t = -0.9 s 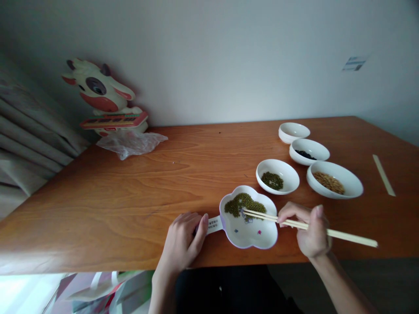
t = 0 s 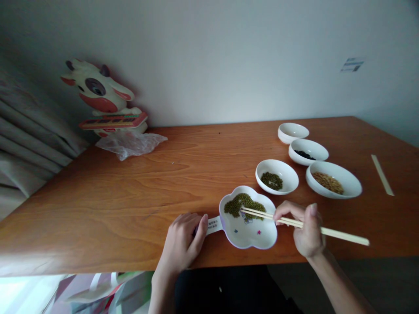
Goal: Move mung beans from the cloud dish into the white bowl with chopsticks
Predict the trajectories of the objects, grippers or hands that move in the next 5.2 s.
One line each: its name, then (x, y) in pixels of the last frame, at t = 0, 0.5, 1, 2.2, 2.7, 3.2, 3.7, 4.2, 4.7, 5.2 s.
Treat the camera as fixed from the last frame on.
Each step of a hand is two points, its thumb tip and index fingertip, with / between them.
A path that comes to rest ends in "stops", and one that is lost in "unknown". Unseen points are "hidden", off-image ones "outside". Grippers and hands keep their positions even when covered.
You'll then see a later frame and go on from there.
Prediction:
pair of wooden chopsticks: (305, 226) (318, 225) (300, 224) (344, 200) (306, 227) (304, 225) (340, 207) (308, 225) (307, 224) (350, 198)
right hand: (314, 207)/(275, 223) (336, 207)/(287, 222) (308, 206)/(273, 223) (410, 194)/(325, 191) (317, 209)/(276, 222) (315, 208)/(275, 222) (390, 195)/(314, 198) (318, 205)/(279, 222) (318, 205)/(278, 222) (397, 186)/(324, 189)

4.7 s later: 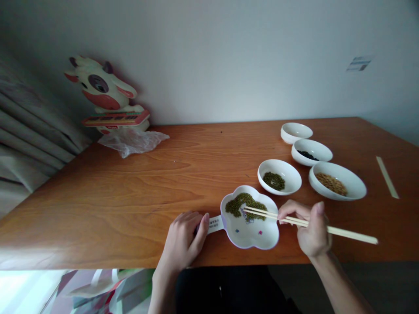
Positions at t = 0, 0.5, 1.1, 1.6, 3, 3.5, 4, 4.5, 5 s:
pair of wooden chopsticks: (310, 226) (355, 201) (303, 191) (311, 188) (308, 196) (310, 191) (305, 195) stops
right hand: (322, 207)/(281, 223) (405, 189)/(328, 190) (305, 170)/(280, 199) (308, 172)/(291, 202) (305, 179)/(284, 206) (317, 170)/(291, 203) (302, 179)/(281, 207) stops

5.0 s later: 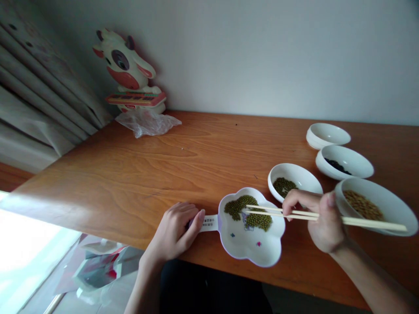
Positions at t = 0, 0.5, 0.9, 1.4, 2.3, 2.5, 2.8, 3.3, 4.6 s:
pair of wooden chopsticks: (326, 218) (324, 218) (364, 226) outside (412, 174) (385, 194) (338, 210) (346, 215) (340, 252)
left hand: (203, 217)/(196, 230) (204, 216)/(195, 230) (205, 215)/(196, 229) (204, 216)/(198, 229) (204, 216)/(198, 227) (204, 213)/(196, 225) (205, 210)/(197, 222) (219, 198)/(209, 212) (237, 200)/(227, 208)
right hand: (329, 198)/(289, 221) (326, 195)/(288, 221) (337, 213)/(329, 219) outside (415, 181)/(379, 142) (385, 187)/(364, 182) (333, 189)/(332, 228) (340, 185)/(318, 214) (341, 230)/(302, 239)

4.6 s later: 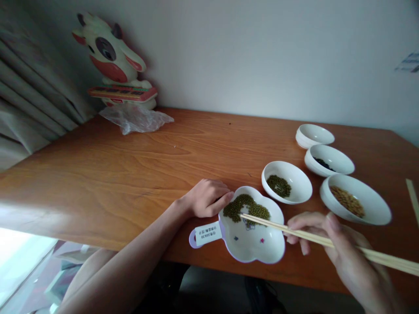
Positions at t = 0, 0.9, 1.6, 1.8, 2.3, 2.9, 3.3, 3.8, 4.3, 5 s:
pair of wooden chopsticks: (329, 242) (326, 233) (312, 235) (312, 236) (312, 240) (318, 236) (318, 238) (318, 237) (344, 223) (326, 243)
right hand: (330, 222)/(294, 233) (343, 217)/(303, 230) (360, 232)/(293, 234) (352, 230)/(291, 232) (334, 230)/(289, 240) (367, 228)/(299, 235) (349, 231)/(292, 240) (367, 231)/(300, 239) outside/(341, 221) (333, 225)/(287, 234)

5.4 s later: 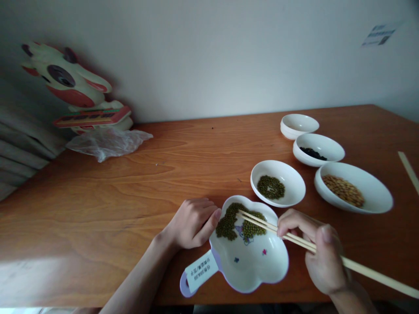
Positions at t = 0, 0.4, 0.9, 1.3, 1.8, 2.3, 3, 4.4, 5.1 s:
pair of wooden chopsticks: (329, 254) (328, 249) (344, 226) (324, 246) (319, 245) (320, 247) (349, 230) (317, 247) (314, 246)
right hand: (330, 231)/(282, 243) (354, 232)/(293, 246) outside/(337, 221) (337, 225)/(285, 241) (325, 222)/(281, 239) (329, 224)/(282, 241) outside/(336, 224) (332, 230)/(280, 240) (311, 223)/(274, 237)

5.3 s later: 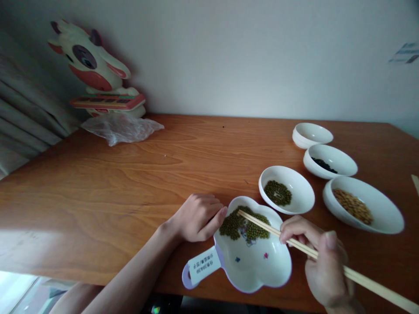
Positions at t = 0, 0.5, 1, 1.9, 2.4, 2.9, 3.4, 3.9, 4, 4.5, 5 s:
pair of wooden chopsticks: (327, 262) (330, 263) (336, 267) (336, 266) (336, 267) (328, 259) (331, 267) (328, 266) (328, 266) (323, 271) (325, 272)
right hand: (326, 236)/(282, 246) (323, 236)/(288, 246) (319, 235)/(288, 249) (321, 233)/(291, 250) (332, 238)/(297, 248) (338, 232)/(292, 248) (350, 248)/(291, 254) (342, 249)/(287, 253) (337, 247)/(287, 253) (327, 254)/(285, 259) (338, 261)/(284, 256)

